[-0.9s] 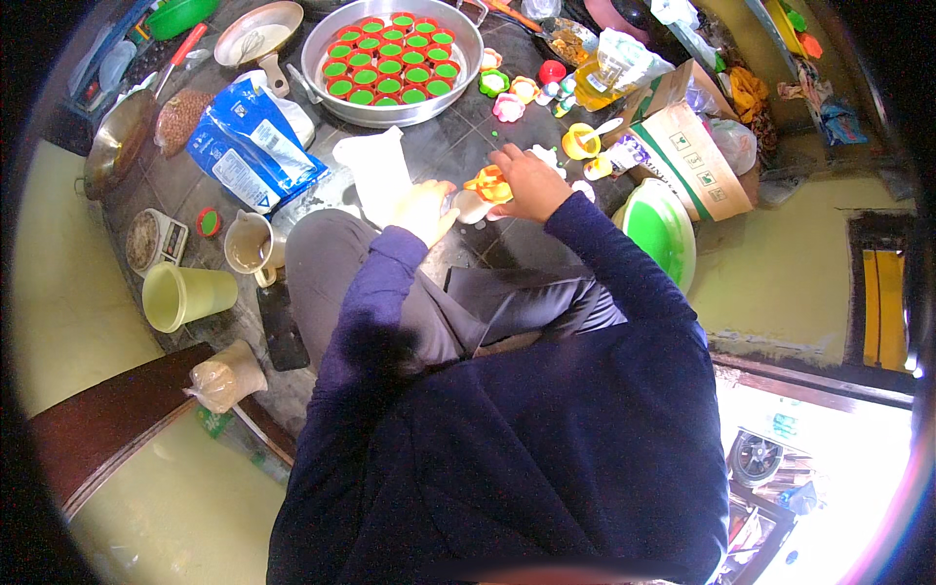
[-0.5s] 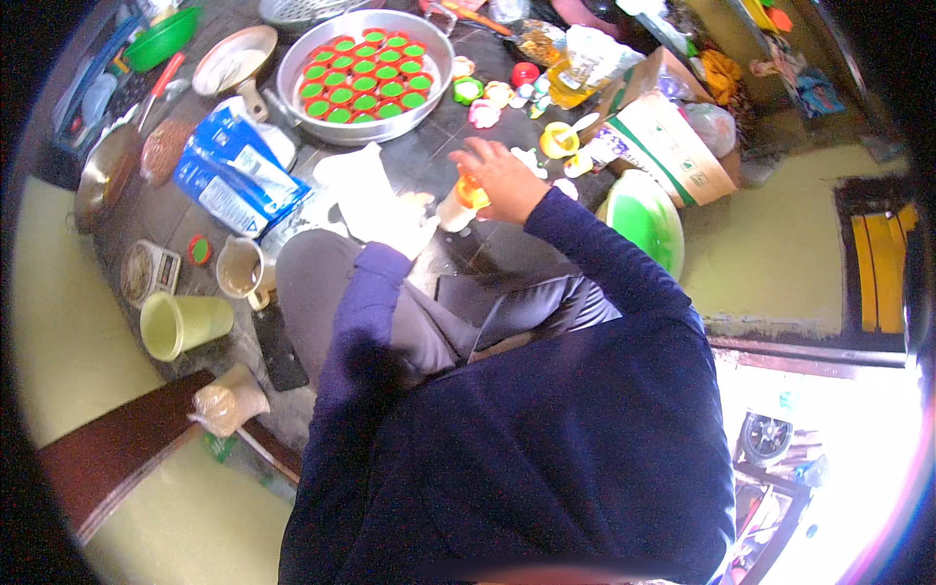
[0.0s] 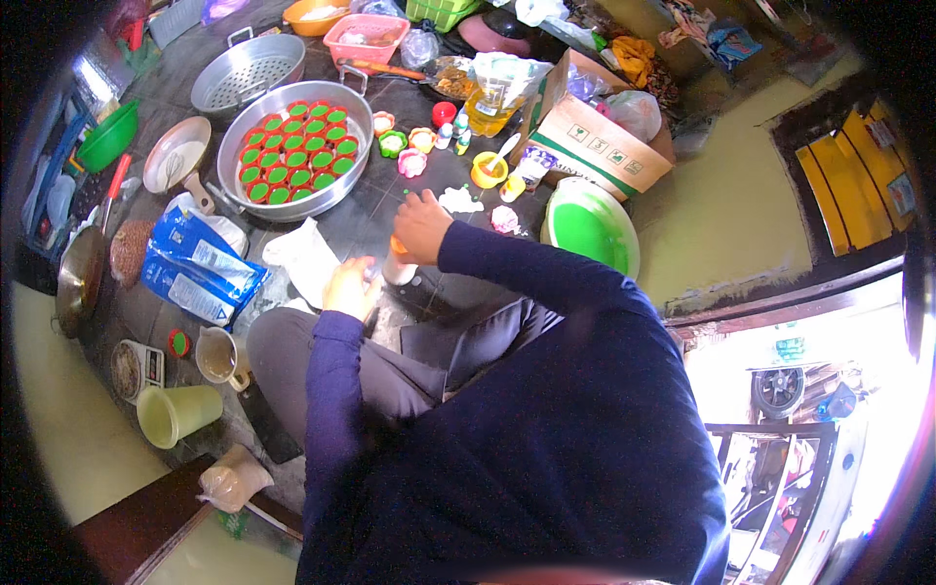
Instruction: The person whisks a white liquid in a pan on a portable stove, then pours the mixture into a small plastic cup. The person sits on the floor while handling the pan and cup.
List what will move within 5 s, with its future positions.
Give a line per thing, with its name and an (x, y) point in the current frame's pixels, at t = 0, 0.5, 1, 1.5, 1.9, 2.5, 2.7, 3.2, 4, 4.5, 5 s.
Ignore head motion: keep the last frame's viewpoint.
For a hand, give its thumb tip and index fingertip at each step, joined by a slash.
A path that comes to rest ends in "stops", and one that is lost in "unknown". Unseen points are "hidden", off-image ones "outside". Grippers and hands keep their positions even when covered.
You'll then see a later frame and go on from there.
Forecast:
left hand: (377, 282)/(370, 262) (373, 282)/(366, 255) (397, 271)/(374, 229) (404, 270)/(383, 233) (408, 264)/(388, 226) (409, 263)/(389, 228) (413, 266)/(390, 229) (418, 265)/(390, 218) (426, 263)/(397, 217) (430, 266)/(399, 216) (427, 267)/(404, 220)
right hand: (398, 261)/(406, 228) (392, 252)/(408, 231) (406, 262)/(409, 237) (404, 247)/(404, 222) (416, 250)/(399, 231) (413, 255)/(409, 226) (407, 255)/(408, 226) (408, 250)/(403, 223) (412, 251)/(405, 221) (407, 253)/(416, 224) (412, 230)/(423, 220)

